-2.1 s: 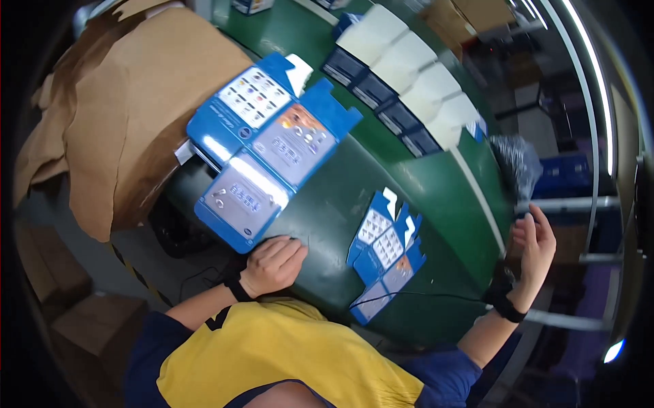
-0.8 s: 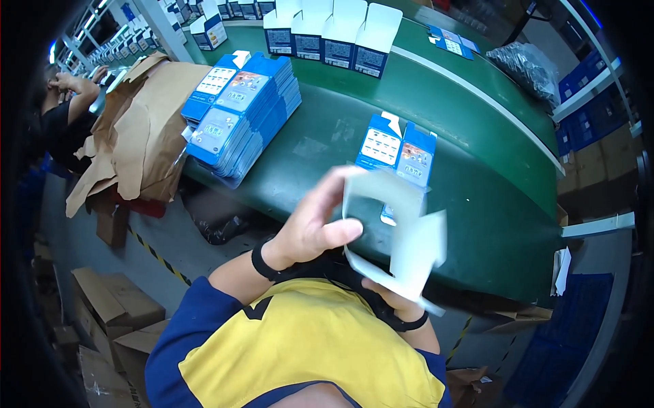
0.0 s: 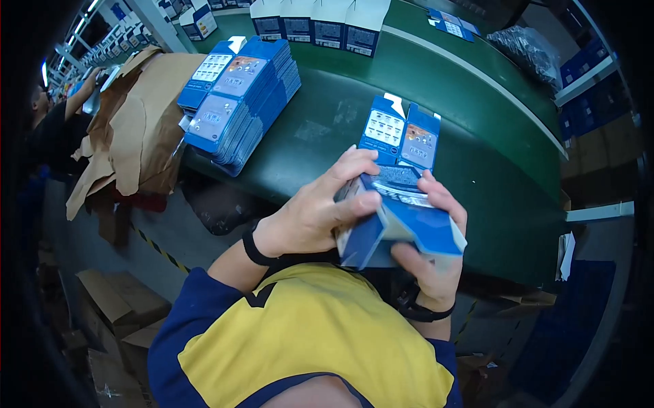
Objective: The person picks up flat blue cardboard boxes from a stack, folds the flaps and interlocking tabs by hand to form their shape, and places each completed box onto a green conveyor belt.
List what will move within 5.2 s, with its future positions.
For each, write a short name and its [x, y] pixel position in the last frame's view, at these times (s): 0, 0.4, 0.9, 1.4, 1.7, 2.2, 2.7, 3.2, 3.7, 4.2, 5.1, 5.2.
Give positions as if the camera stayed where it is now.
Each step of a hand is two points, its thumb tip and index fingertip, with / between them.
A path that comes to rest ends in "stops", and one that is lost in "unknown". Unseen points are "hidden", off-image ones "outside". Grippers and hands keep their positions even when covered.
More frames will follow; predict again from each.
blue cardboard box: [396, 219] [412, 232] [389, 231] [381, 239] [404, 240] [421, 90] [420, 51] [417, 45] stops
blue cardboard box: [225, 90] [225, 90] [225, 90] [225, 90] [225, 90] [225, 90] [229, 91] [250, 90] [351, 197] [393, 213] [398, 201] [399, 197]
left hand: [367, 237]/[386, 201] [374, 259]/[399, 249] [380, 261]/[398, 215] [375, 271]/[413, 206] [395, 266]/[423, 202] [298, 141]/[315, 89] [231, 94]/[215, 50] [222, 73]/[222, 53] [317, 197]/[314, 109] [361, 235]/[377, 158] [377, 229]/[397, 205] [381, 228]/[396, 206]
right hand: [384, 280]/[433, 186] [482, 280]/[478, 185] [397, 246]/[420, 214] [404, 231]/[404, 187] [470, 232]/[454, 168] [425, 115]/[447, 77] [417, 73]/[451, 55] [353, 155]/[363, 110] [351, 233]/[374, 183] [383, 253]/[461, 150] [452, 200]/[445, 138] [438, 198]/[445, 141]

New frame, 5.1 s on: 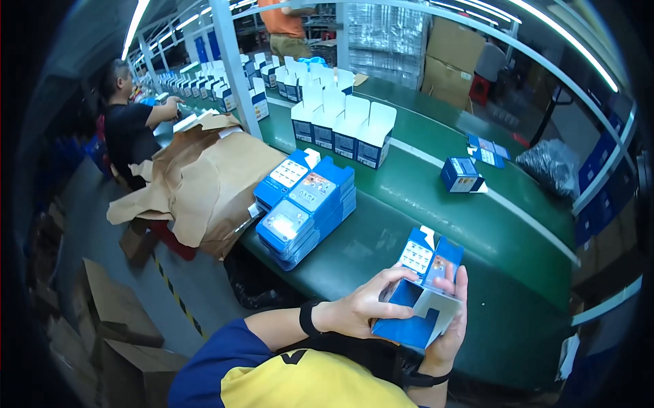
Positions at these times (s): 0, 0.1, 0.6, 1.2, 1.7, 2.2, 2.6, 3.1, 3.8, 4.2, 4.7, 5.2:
blue cardboard box: [462, 175] [462, 175] [462, 175] [462, 175] [462, 175] [462, 175] [462, 175] [462, 175] [452, 147] [435, 166] [411, 159] [411, 159]
blue cardboard box: [417, 314] [418, 312] [407, 301] [402, 307] [414, 300] [430, 299] [509, 202] [496, 208] [500, 202] stops
left hand: [397, 332]/[416, 317] [400, 332]/[415, 318] [399, 328]/[428, 311] [383, 341]/[415, 302] [393, 321]/[418, 280] [378, 362]/[404, 354] [358, 281]/[372, 246] [340, 281]/[342, 271] [356, 287]/[354, 277] [352, 286]/[350, 279] [359, 285]/[362, 271] [408, 283]/[422, 261]
right hand: [456, 316]/[461, 270] [446, 314]/[461, 272] [423, 310]/[438, 280] [412, 308]/[422, 278] [425, 307]/[440, 253] [495, 293]/[468, 260] [497, 216]/[531, 204] [497, 220]/[531, 204] [452, 151]/[461, 147] [442, 173]/[448, 155] [467, 283]/[478, 275] [511, 221]/[520, 221]

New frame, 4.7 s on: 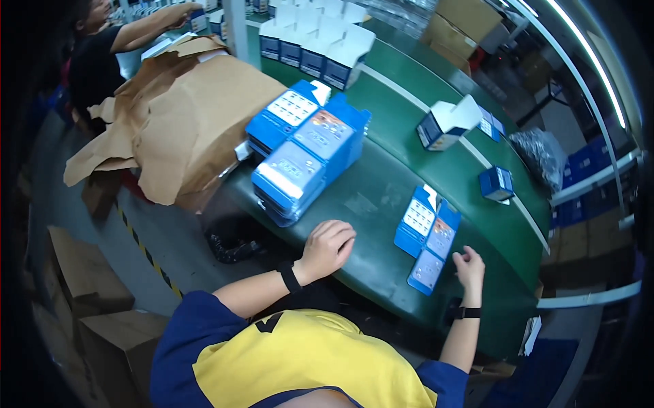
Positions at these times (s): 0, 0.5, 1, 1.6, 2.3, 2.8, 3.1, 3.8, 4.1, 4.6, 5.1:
blue cardboard box: [497, 185] [497, 185] [479, 153] [477, 161] stops
blue cardboard box: [429, 235] [429, 235] [428, 234] [431, 236] [426, 277] [464, 296] [474, 304] [451, 310] [453, 306] [455, 294] [457, 304]
left hand: [360, 248]/[365, 233] [402, 245]/[416, 223] [403, 246]/[411, 226] [430, 227]/[421, 194] [451, 234]/[427, 207] [449, 317]/[472, 255] [441, 349]/[479, 280] [413, 304]/[449, 262] [413, 307]/[446, 286] [419, 309]/[447, 293] [429, 327]/[463, 299]
right hand: [456, 251]/[465, 245] [501, 198]/[507, 200] [476, 163]/[484, 149] [461, 236]/[468, 224] [426, 285]/[448, 266] [444, 294]/[456, 275] [471, 301]/[507, 271] [433, 368]/[472, 279] [445, 348]/[482, 276] [482, 313]/[488, 259] [461, 305]/[479, 287]

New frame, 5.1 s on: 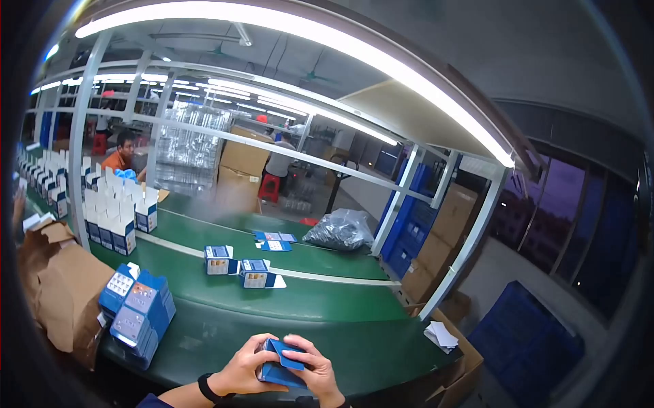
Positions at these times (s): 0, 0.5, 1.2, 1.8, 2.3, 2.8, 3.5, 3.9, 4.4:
blue cardboard box: [220, 260] [220, 260] [220, 260] [220, 260] [220, 260] [220, 260] [200, 255] [200, 258] [194, 262]
blue cardboard box: [257, 274] [257, 274] [257, 274] [257, 274] [257, 274] [239, 269] [228, 256] stops
blue cardboard box: [283, 364] [258, 380] [249, 366] [295, 287] [281, 281] stops
left hand: [287, 393]/[283, 358] outside/[266, 369] [260, 391]/[229, 336] [220, 369]/[229, 343] [199, 380]/[194, 369] [203, 383]/[201, 375] [208, 386]/[206, 375] stops
right hand: [291, 364]/[288, 344] [254, 377]/[249, 351] [313, 340]/[304, 327] [292, 305]/[303, 285] [299, 298]/[313, 280] [243, 268]/[253, 267] [193, 260]/[200, 254] [204, 259]/[210, 261] [218, 246]/[222, 243]

